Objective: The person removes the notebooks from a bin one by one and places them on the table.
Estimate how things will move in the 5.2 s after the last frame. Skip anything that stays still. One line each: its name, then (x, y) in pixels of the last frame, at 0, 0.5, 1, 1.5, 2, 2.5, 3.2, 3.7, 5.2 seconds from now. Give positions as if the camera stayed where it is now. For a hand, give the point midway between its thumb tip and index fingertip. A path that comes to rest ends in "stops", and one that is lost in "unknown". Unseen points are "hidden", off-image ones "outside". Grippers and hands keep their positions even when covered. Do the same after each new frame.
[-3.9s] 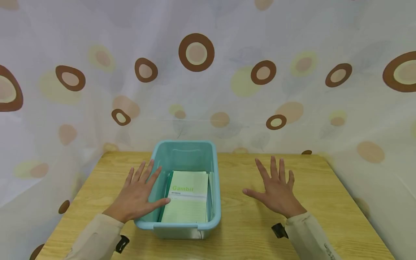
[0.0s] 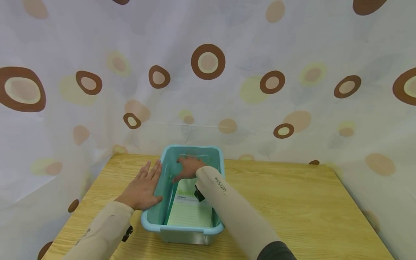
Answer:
light green notebook: (190, 201) (190, 201) (185, 203) (186, 202) (186, 202) (186, 202) (187, 199) (191, 194) (263, 167)
right hand: (181, 168) (183, 178) (183, 181) (183, 180) (181, 179) (179, 178) (180, 174) (179, 164) (253, 135)

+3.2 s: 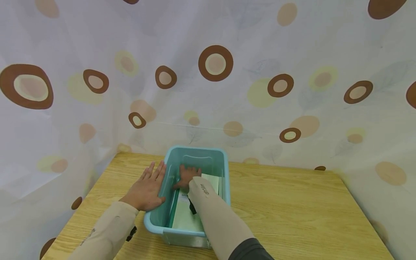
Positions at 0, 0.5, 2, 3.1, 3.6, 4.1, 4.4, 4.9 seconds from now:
light green notebook: (190, 201) (194, 197) (272, 173) (259, 196) (256, 196) stops
right hand: (183, 175) (183, 164) (258, 138) (241, 171) (239, 171) (236, 172) (235, 173) (238, 153)

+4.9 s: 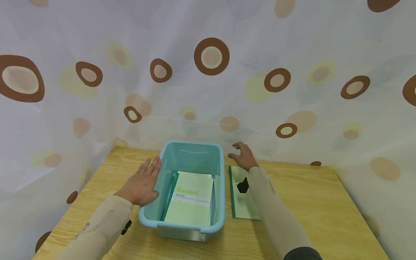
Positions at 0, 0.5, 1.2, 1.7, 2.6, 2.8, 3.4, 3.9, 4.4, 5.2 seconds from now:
light green notebook: (190, 197) (190, 197) (190, 197) (190, 197) (183, 199) (183, 200) (183, 200) (184, 199) (186, 195) (192, 182)
right hand: (234, 149) (204, 142) (185, 166) unknown

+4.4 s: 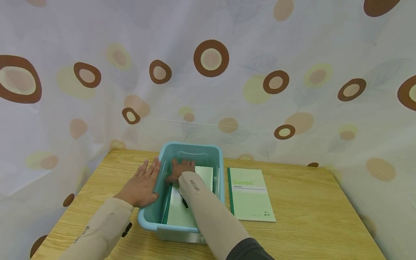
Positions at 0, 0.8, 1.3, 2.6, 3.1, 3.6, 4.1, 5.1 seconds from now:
light green notebook: (186, 196) (192, 184) (202, 160) (301, 188) (298, 196) (298, 198) stops
right hand: (177, 169) (178, 149) (188, 122) (280, 157) (277, 164) (276, 167) (274, 170) (267, 149)

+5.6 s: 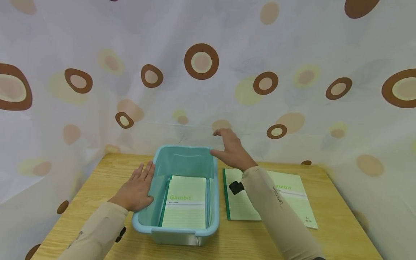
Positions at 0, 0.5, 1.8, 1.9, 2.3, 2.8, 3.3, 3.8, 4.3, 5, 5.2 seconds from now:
light green notebook: (185, 201) (185, 201) (178, 204) (179, 205) (178, 204) (178, 204) (178, 204) (179, 202) (181, 198) (184, 186) (185, 179)
right hand: (216, 142) (176, 156) (172, 183) (172, 183) (172, 182) (172, 180) (172, 180) (172, 175) (171, 168) (172, 152) (173, 145)

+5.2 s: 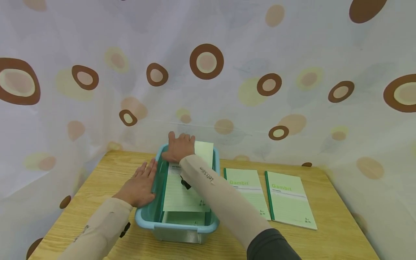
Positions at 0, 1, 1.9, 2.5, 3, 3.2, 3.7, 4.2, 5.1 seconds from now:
light green notebook: (188, 177) (237, 156) (262, 222) (254, 233) (253, 237) (252, 237) (252, 230) stops
right hand: (176, 143) (223, 115) (242, 184) (233, 201) (230, 203) (230, 204) (230, 190) (200, 162) (178, 178)

